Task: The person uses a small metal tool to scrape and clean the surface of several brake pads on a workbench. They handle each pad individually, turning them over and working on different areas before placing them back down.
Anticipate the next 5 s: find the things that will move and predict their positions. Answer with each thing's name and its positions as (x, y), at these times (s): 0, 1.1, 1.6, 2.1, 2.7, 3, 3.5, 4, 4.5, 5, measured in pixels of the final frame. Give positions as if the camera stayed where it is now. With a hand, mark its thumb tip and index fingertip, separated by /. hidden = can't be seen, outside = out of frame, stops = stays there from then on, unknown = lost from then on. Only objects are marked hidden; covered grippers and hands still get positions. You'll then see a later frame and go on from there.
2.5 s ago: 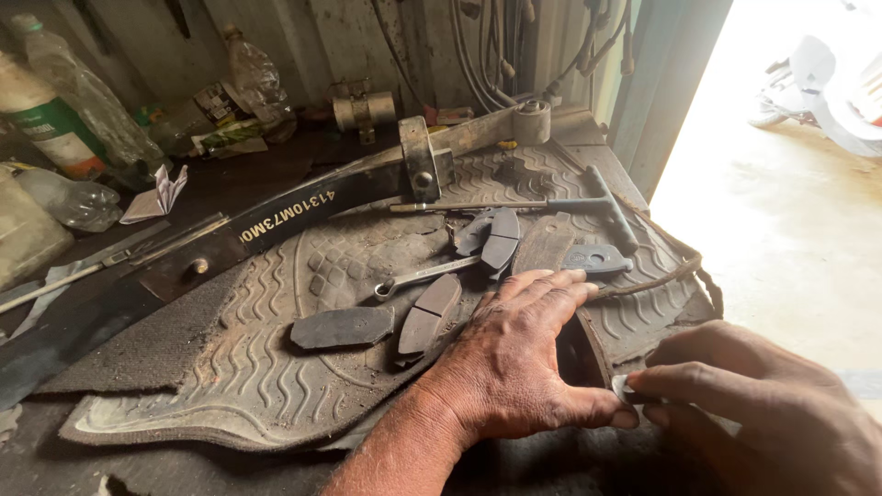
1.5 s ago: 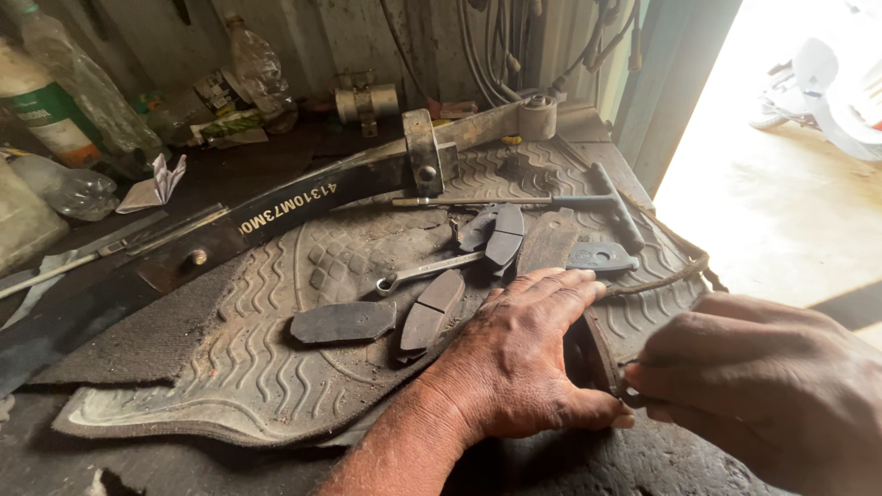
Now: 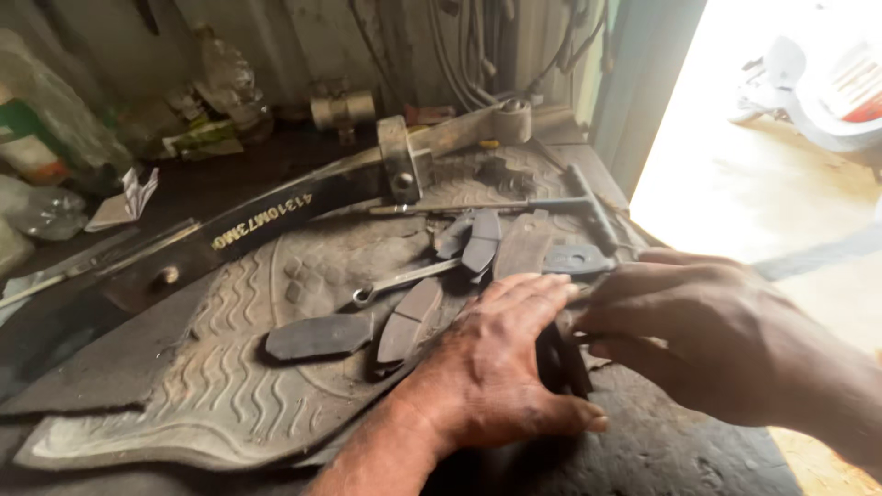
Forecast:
small flat metal scraper: (584, 335) hidden hidden hidden (594, 357) (598, 375) (591, 350) hidden hidden hidden
left hand: (599, 428)/(564, 284) (600, 423)/(561, 279) (596, 426)/(558, 282) (597, 426)/(560, 279) (600, 431)/(560, 284) (599, 429)/(559, 284) (605, 432)/(560, 282) (599, 430)/(562, 281) (614, 432)/(548, 240) (605, 435)/(541, 252)
right hand: (605, 352)/(587, 339) (588, 332)/(577, 320) (582, 337)/(573, 326) (574, 342)/(562, 325) (612, 373)/(606, 359) (610, 394)/(606, 377) (602, 366)/(593, 351) (581, 333)/(569, 323) (581, 321)/(568, 310) (576, 307)/(569, 303)

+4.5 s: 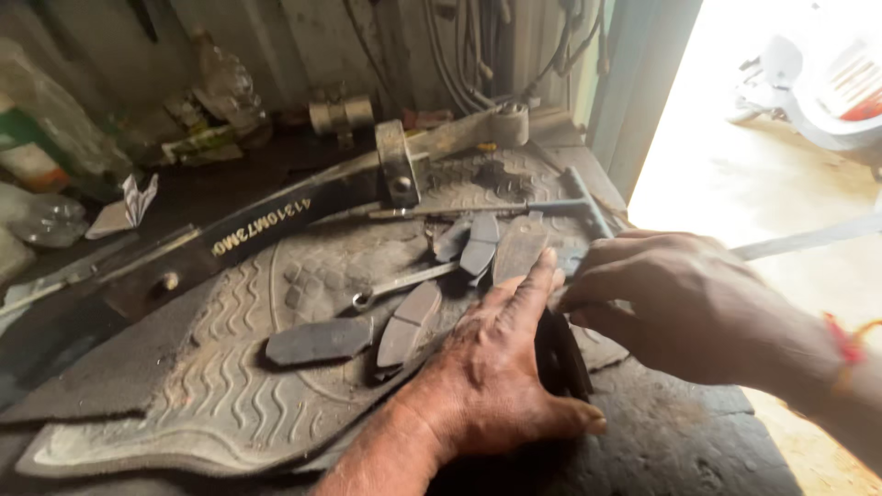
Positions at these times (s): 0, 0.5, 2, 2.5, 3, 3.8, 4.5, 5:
curved dark brake pad: (564, 355) (574, 356) (544, 323) (538, 318) (547, 310) (570, 325) (569, 328) (572, 332)
small flat metal scraper: hidden hidden (610, 355) (614, 355) (625, 342) (607, 337) (603, 337) (595, 335)
left hand: (614, 432)/(547, 240) (606, 436)/(540, 253) (536, 363)/(552, 284) (524, 361)/(541, 291) (542, 330)/(543, 295) (569, 350)/(558, 336) (572, 355)/(562, 339) (565, 362)/(552, 349)
right hand: (581, 321)/(567, 311) (576, 307)/(569, 303) (626, 388)/(617, 350) (632, 388)/(620, 344) (630, 372)/(619, 326) (635, 375)/(605, 321) (634, 373)/(622, 340) (637, 376)/(615, 339)

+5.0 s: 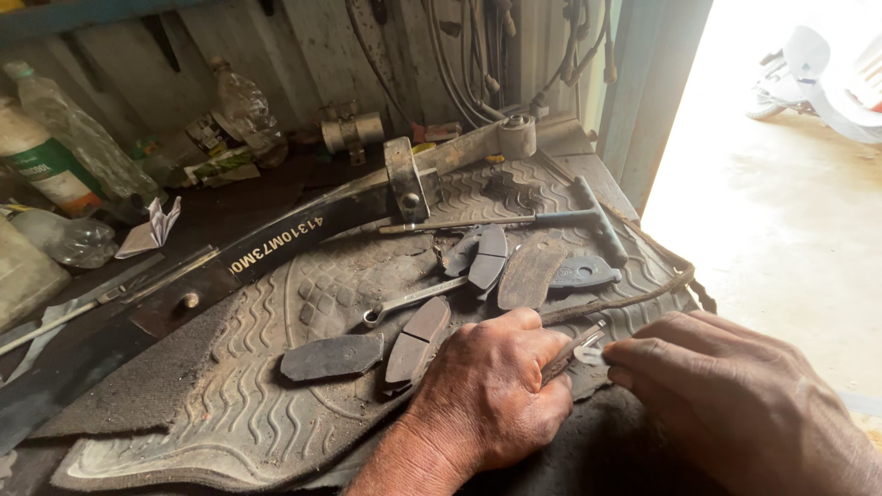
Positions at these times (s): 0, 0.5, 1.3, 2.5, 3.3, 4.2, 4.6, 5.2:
small flat metal scraper: (594, 355) (613, 343) (615, 343) (615, 339) (615, 337) (606, 336) stops
right hand: (637, 397)/(613, 360) (646, 374)/(623, 346) (661, 373)/(638, 341) (669, 367)/(632, 333) (666, 364)/(637, 332) (647, 367)/(616, 343) (657, 362)/(633, 337) (658, 364)/(626, 336)

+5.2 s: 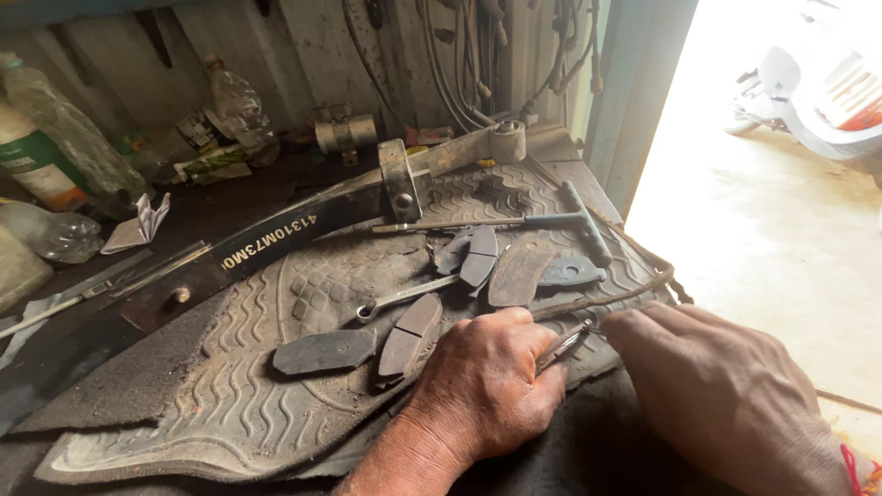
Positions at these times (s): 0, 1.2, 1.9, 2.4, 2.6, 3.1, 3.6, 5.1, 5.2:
curved dark brake pad: (560, 349) (561, 350) (492, 258) (499, 288) (537, 334) (551, 346) (543, 348) (522, 345) (526, 347)
small flat metal scraper: (597, 329) (627, 311) (602, 323) (594, 324) (597, 324) (607, 350) (587, 349) (533, 350) (544, 350)
left hand: (560, 368)/(540, 365) (562, 376)/(553, 357) (480, 277)/(486, 249) (498, 305)/(501, 276) (536, 356)/(538, 333) (540, 368)/(540, 333) (539, 367)/(541, 338) (541, 372)/(537, 347) (538, 374)/(540, 341)
right hand: (645, 358)/(614, 330) (653, 327)/(641, 306) (639, 353)/(626, 324) (635, 355)/(617, 320) (635, 353)/(618, 322) (649, 376)/(606, 334) (625, 377)/(596, 343) (572, 372)/(546, 343) (581, 377)/(554, 346)

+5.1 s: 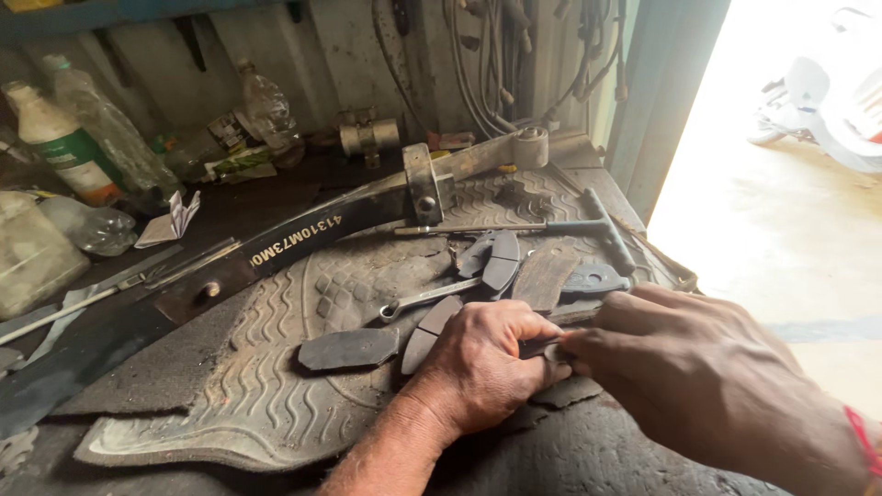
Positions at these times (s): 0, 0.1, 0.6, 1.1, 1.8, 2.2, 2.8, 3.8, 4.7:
curved dark brake pad: (549, 346) (552, 348) (582, 347) (584, 346) (572, 348) (580, 350) (574, 346) (559, 340) (516, 346)
small flat metal scraper: (560, 351) (570, 352) (642, 350) (641, 356) (598, 342) (646, 349) (598, 347) (613, 326) (568, 294)
left hand: (568, 373)/(563, 349) (565, 375)/(566, 343) (570, 371)/(564, 339) (570, 370)/(565, 341) (572, 374)/(570, 343) (567, 374)/(568, 344) (570, 374)/(569, 344) (535, 313)/(539, 284) (511, 282)/(519, 275)
right hand: (598, 375)/(572, 345) (607, 379)/(580, 348) (672, 370)/(642, 347) (675, 386)/(650, 355) (636, 368)/(609, 343) (677, 375)/(651, 341) (627, 371)/(599, 347) (641, 351)/(630, 319) (572, 304)/(569, 294)

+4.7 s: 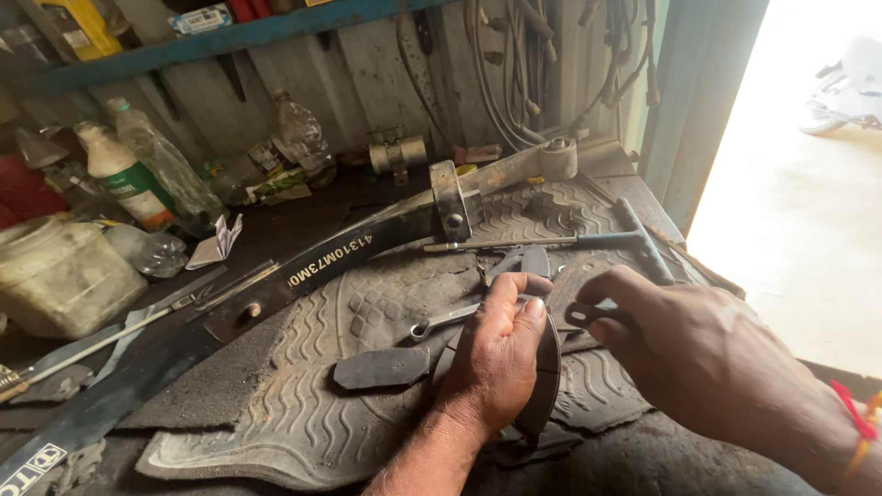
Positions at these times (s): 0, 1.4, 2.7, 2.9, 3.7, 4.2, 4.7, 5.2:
curved dark brake pad: (543, 369) (523, 350) (534, 364) (535, 365) (536, 363) (549, 357) (567, 355) (580, 367)
small flat metal scraper: (595, 316) (593, 356) (631, 346) stops
left hand: (536, 305)/(544, 296) (503, 285)/(514, 280) (520, 294)/(535, 286) (520, 295)/(537, 286) (520, 296)/(540, 289) (598, 364)/(559, 292) (586, 394)/(577, 272) (592, 410)/(595, 274)
right hand: (600, 327)/(597, 315) (605, 384)/(578, 357) (638, 373)/(626, 335) (636, 374)/(621, 338) (639, 373)/(623, 334) (642, 375)/(625, 332) (640, 376)/(626, 337) (641, 380)/(627, 341)

